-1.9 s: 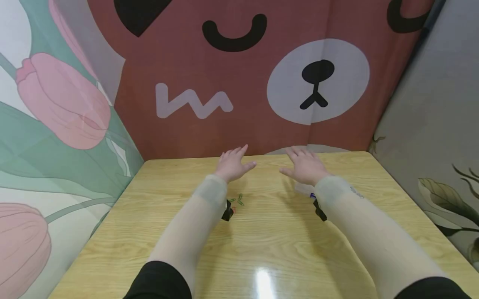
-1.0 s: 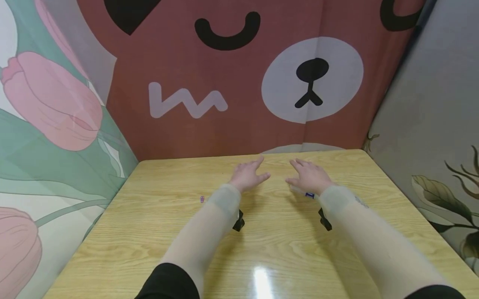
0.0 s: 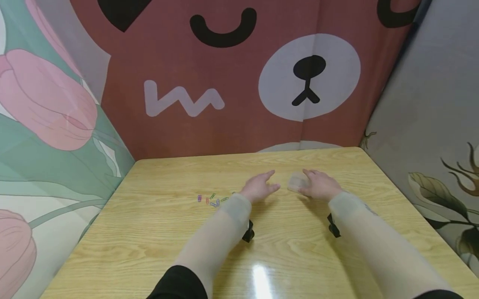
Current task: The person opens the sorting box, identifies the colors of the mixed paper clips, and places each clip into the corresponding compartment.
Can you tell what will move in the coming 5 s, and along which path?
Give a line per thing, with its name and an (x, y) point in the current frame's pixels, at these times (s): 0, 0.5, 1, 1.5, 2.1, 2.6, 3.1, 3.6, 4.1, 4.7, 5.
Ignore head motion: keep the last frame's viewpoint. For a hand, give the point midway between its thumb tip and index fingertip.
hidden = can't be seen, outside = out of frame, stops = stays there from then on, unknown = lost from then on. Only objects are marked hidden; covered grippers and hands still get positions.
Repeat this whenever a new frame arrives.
clear plastic sorting box with blue latch: (302, 184) (301, 186) (295, 188) (285, 190) (278, 192) (272, 193) stops
left hand: (279, 177) (282, 182) (280, 185) (276, 187) (270, 190) stops
right hand: (302, 179) (303, 181) (296, 185) (289, 187) (279, 189) (273, 189) (270, 189) (278, 194) (280, 198) stops

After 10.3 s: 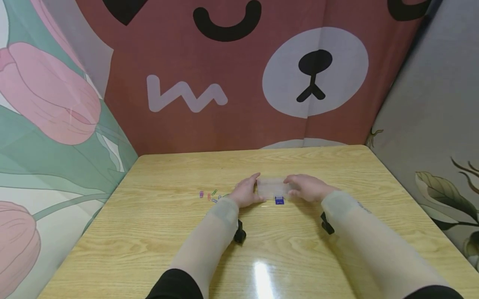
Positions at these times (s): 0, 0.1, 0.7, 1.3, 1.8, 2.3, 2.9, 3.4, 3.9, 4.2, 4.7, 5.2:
right hand: (288, 188) (288, 187) (290, 178) (291, 172) (292, 169) (291, 167) (290, 168) (291, 170) (291, 178) (294, 185) stops

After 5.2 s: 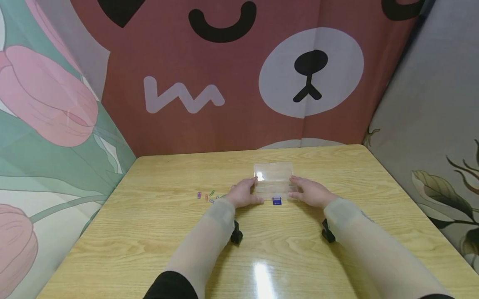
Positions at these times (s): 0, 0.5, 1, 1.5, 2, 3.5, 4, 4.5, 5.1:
red paper clip: (199, 195) (199, 195) hidden hidden hidden (200, 186) (216, 180) (232, 176) (248, 173)
left hand: (263, 188) (261, 188) (240, 182) (210, 185) (199, 197) (202, 189) (219, 181) (234, 176) (250, 174)

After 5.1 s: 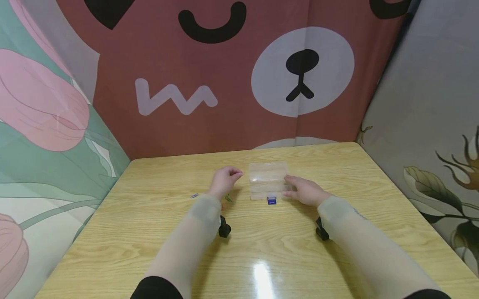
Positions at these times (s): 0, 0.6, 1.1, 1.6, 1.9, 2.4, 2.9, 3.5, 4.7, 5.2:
red paper clip: (242, 174) (266, 177) (277, 180) hidden hidden hidden hidden hidden hidden hidden
left hand: (244, 174) (268, 178) (280, 181) (284, 182) (286, 181) (280, 180) (266, 178) (239, 178) (196, 188) (193, 196)

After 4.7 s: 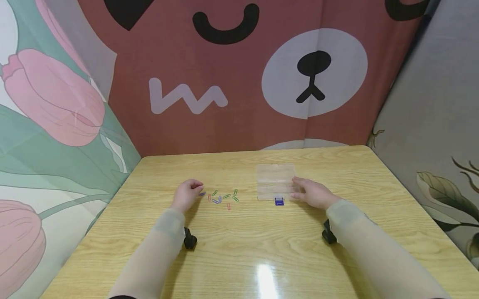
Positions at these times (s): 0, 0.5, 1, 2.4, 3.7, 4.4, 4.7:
blue paper clip: (202, 194) (203, 193) (203, 193) (224, 180) (272, 181) (278, 182) (279, 182)
left hand: (204, 186) (202, 194) (203, 195) (224, 183) (273, 182) (278, 184) (279, 184)

